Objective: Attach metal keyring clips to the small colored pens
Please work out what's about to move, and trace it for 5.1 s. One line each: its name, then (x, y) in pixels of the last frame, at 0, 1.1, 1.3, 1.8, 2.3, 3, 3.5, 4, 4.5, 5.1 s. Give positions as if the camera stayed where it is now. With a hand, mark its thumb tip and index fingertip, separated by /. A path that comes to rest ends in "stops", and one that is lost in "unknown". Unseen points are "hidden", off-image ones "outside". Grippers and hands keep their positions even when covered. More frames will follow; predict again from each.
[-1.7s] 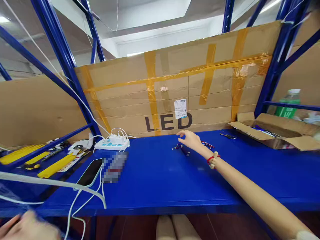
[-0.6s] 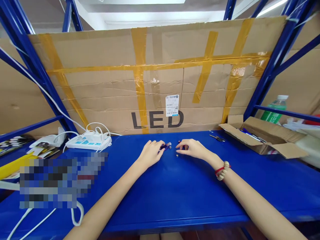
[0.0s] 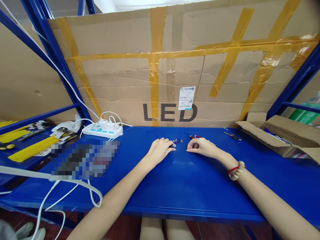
small blue pen: (172, 145) (174, 151) (174, 150) (169, 144) (161, 136) (168, 144) (169, 145) (172, 146) (173, 149) (172, 149)
small silver keyring fitting: (187, 150) (177, 151) (177, 150) hidden hidden hidden hidden hidden hidden hidden
left hand: (176, 148)/(173, 147) (180, 154)/(176, 151) (181, 154)/(176, 151) (173, 147)/(170, 145) (165, 138)/(162, 139) (173, 143)/(170, 148) (173, 145)/(173, 148) (177, 146)/(179, 150) (178, 147)/(178, 154) (179, 148)/(180, 153)
right hand: (187, 150)/(188, 150) (179, 151)/(176, 150) (179, 150)/(178, 150) (183, 145)/(180, 142) (184, 147)/(180, 142) (182, 150)/(177, 142) (182, 150)/(178, 143) (181, 151)/(176, 148) (180, 151)/(178, 151) (180, 151)/(180, 152)

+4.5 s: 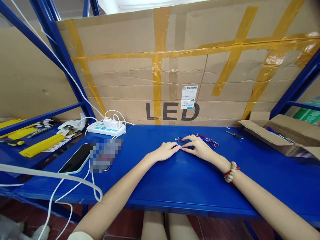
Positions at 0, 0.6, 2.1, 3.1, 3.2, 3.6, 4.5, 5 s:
left hand: (181, 145)/(181, 152) (181, 146)/(182, 151) (181, 146)/(182, 150) (181, 147)/(183, 150) (181, 147)/(183, 150) (181, 147)/(183, 151) (181, 148)/(181, 150) (179, 145)/(176, 147)
right hand: (182, 149)/(181, 149) (182, 148)/(182, 150) (184, 148)/(182, 148) (184, 149)/(183, 149) (183, 149)/(183, 149) (183, 150)/(182, 150) (181, 147)/(178, 147) (182, 145)/(179, 139)

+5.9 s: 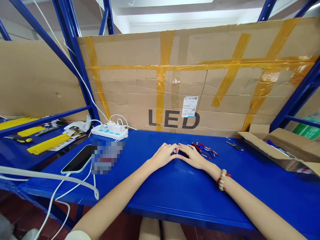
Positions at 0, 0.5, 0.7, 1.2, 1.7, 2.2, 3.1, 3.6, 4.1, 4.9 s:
left hand: (182, 156)/(177, 154) (181, 158)/(175, 155) (182, 159)/(175, 154) (181, 155)/(176, 152) (177, 150)/(175, 149) (181, 154)/(177, 154) (181, 156)/(180, 156) (180, 155)/(178, 157) (179, 154)/(176, 153) (178, 157)/(178, 154)
right hand: (178, 156)/(174, 149) (178, 155)/(177, 155) (179, 154)/(178, 154) (179, 155)/(179, 155) (180, 153)/(178, 154) (180, 151)/(177, 151) (180, 152)/(176, 152) (180, 152)/(178, 153) (183, 152)/(180, 144) (184, 152)/(179, 149)

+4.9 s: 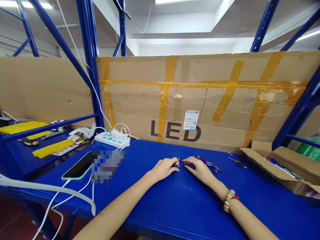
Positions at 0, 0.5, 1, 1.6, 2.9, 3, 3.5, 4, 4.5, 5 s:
small blue pen: (174, 164) (175, 164) (176, 160) (179, 161) (184, 173) (182, 173) (181, 164) (181, 167) (180, 170) (181, 173)
small silver keyring fitting: (178, 163) hidden hidden (182, 161) hidden hidden (184, 164) (184, 167) (184, 172) (186, 173)
left hand: (180, 169)/(179, 166) (182, 168)/(180, 167) (181, 162)/(178, 163) (182, 162)/(181, 167) (184, 174)/(185, 178) (185, 174)/(186, 178) (182, 165)/(185, 163) (183, 169)/(187, 170) (183, 172)/(183, 173) (188, 175)/(185, 176)
right hand: (186, 164)/(181, 161) (186, 164)/(184, 165) (184, 162)/(183, 164) (184, 160)/(182, 161) (185, 173)/(190, 182) (184, 172)/(190, 183) (185, 164)/(186, 164) (186, 168)/(185, 168) (186, 169)/(185, 170) (187, 172)/(188, 174)

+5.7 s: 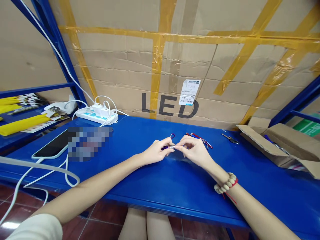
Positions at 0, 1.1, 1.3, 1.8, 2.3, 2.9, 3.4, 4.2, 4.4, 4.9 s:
small silver keyring fitting: (173, 147) (174, 141) (175, 141) (175, 141) (178, 147) (175, 150) (175, 150) (176, 149) (176, 151) (175, 146)
left hand: (174, 149)/(171, 150) (173, 144)/(177, 142) (174, 145)/(177, 141) (174, 143)/(176, 144) (177, 148)/(174, 150) (173, 151)/(173, 152) (173, 144)/(177, 143) (174, 151)/(175, 149) (174, 152)/(174, 151) (173, 148)/(173, 148)
right hand: (174, 146)/(176, 149) (175, 143)/(175, 141) (176, 142)/(175, 141) (178, 144)/(174, 140) (180, 146)/(177, 147) (174, 151)/(176, 151) (174, 145)/(175, 147) (177, 147)/(177, 148) stops

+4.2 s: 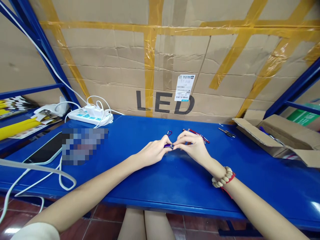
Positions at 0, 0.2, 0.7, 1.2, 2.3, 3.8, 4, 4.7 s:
small blue pen: (169, 146) (168, 148) (168, 144) (170, 140) (170, 144) (157, 134) stops
blue carabiner keyring clip: (170, 133) (170, 133) (170, 133) (170, 133) (170, 133) (168, 137) (171, 140) (167, 142)
small silver keyring fitting: (173, 147) (172, 149) (172, 144) (176, 142) (173, 145) (159, 129) (159, 131) (156, 131)
left hand: (171, 148)/(172, 147) (170, 150)/(171, 149) (169, 146)/(170, 146) (172, 142)/(174, 141) (171, 147)/(173, 147) (167, 130)/(161, 136) (169, 134)/(160, 137) (167, 139)/(159, 138)
right hand: (173, 145)/(173, 146) (173, 146)/(173, 147) (170, 143)/(172, 147) (173, 140)/(176, 147) (172, 145)/(176, 154) (169, 143)/(169, 141) (169, 143)/(172, 142) (171, 144)/(170, 145)

